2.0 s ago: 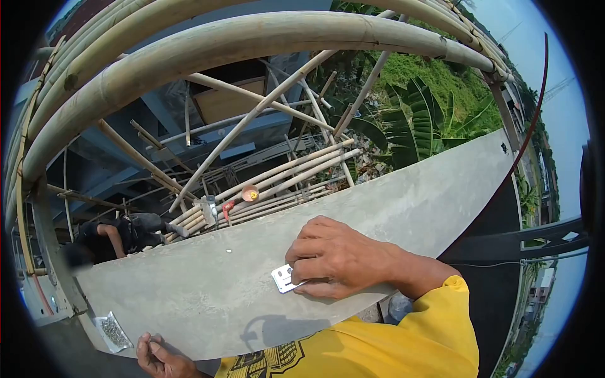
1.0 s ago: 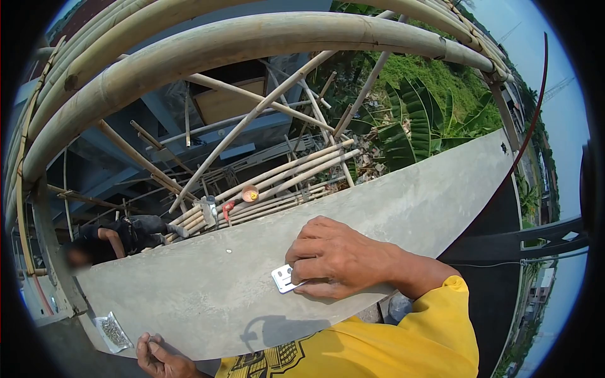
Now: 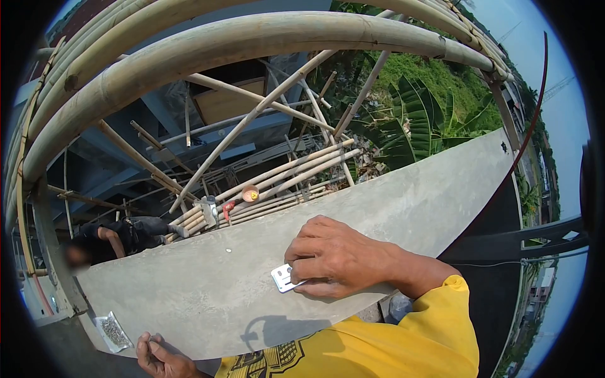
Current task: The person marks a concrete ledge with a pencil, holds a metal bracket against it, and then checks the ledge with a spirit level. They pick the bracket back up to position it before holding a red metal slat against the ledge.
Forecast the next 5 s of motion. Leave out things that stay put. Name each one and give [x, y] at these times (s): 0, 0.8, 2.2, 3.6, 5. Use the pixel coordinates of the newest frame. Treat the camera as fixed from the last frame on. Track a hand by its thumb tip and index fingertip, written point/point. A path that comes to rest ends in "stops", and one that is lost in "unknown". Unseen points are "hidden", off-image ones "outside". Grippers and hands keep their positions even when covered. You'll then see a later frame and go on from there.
right hand: [303, 289]/[301, 279] [303, 289]/[301, 278] [303, 288]/[301, 280] [294, 277]/[293, 268] [297, 279]/[296, 272]

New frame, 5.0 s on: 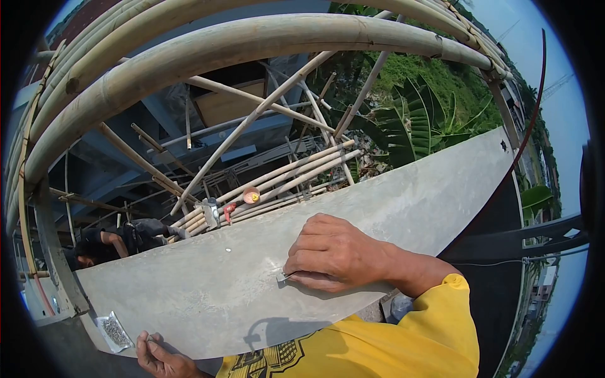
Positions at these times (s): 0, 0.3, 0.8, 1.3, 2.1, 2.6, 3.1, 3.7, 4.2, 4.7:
small metal bracket: [283, 277] [283, 277] [279, 275] [287, 322] [297, 375] [370, 354] [440, 323] [427, 286] hidden hidden
left hand: [144, 346]/[134, 337] [145, 347]/[135, 338] [151, 346]/[141, 338] [149, 326]/[135, 305] [284, 367]/[290, 352] [371, 356]/[374, 345] [444, 322]/[443, 315] [428, 285]/[426, 282] [387, 324]/[382, 323] [408, 372]/[404, 376]
right hand: [296, 278]/[294, 270] [296, 281]/[295, 271] [295, 274]/[295, 266] [286, 323]/[302, 319] outside [372, 361]/[371, 356] [439, 340]/[437, 337] [460, 295]/[459, 294] [465, 235]/[466, 233] [454, 218]/[459, 211]

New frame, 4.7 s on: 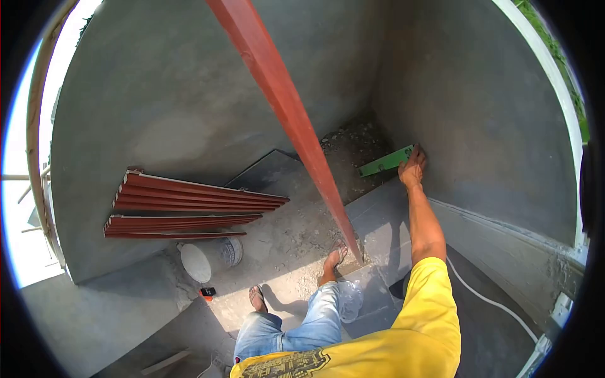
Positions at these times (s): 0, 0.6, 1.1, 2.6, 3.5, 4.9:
small metal bracket: hidden outside [209, 350] hidden hidden [76, 291]
green spirit level: [388, 162] [393, 180] outside [45, 239] [74, 215] hidden
left hand: [203, 377]/[200, 377] outside [207, 350]/[206, 348] [167, 326]/[168, 326] [143, 309]/[148, 309] [75, 290]/[75, 290]
right hand: [402, 163]/[418, 144] [409, 190]/[420, 179] unknown

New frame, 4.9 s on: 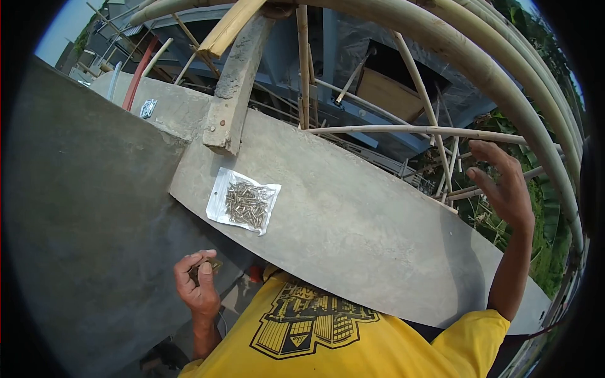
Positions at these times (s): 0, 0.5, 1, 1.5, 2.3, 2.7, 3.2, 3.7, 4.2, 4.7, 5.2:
small metal bracket: [205, 267] [315, 239] [316, 235] [320, 229] [320, 224] [321, 218] [313, 223] [313, 225] [313, 230] [301, 228] [303, 222]
left hand: [203, 263]/[194, 252] [318, 239]/[311, 217] [318, 235]/[314, 221] [319, 234]/[317, 215] [323, 238]/[320, 209] [319, 231]/[324, 214] [307, 234]/[309, 223] [306, 235]/[308, 217] [316, 237]/[317, 217] [299, 235]/[301, 216] [310, 221]/[299, 204]
right hand: [470, 176]/[471, 147] [489, 234]/[496, 215] [484, 235]/[489, 218] [482, 233]/[488, 217] [479, 229]/[481, 217] [479, 228]/[479, 216] [478, 227]/[478, 218] [478, 228]/[478, 217] [478, 227]/[477, 217] stops

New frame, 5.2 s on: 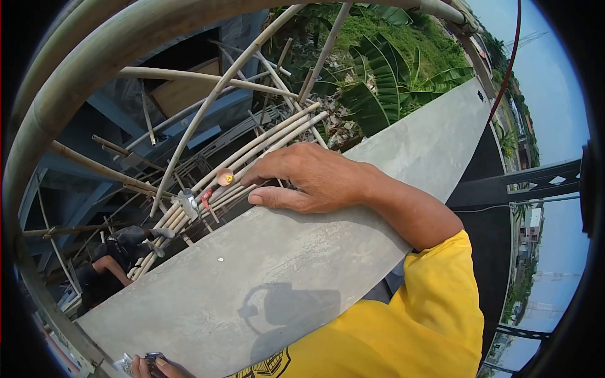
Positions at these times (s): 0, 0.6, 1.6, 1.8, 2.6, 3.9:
left hand: [156, 355]/[140, 355] [161, 364]/[143, 360] [167, 357]/[139, 356] [165, 358]/[138, 356] [167, 360]/[140, 359] [166, 363]/[147, 359]

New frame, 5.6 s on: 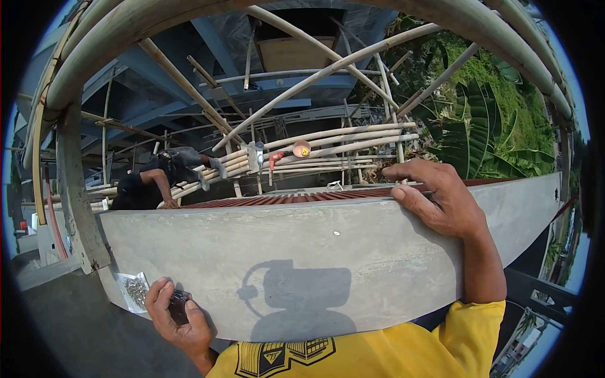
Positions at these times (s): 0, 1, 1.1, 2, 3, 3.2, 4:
left hand: [186, 308]/[169, 284] [186, 308]/[164, 289] [186, 307]/[167, 290] [190, 301]/[172, 285] [191, 303]/[179, 290] stops

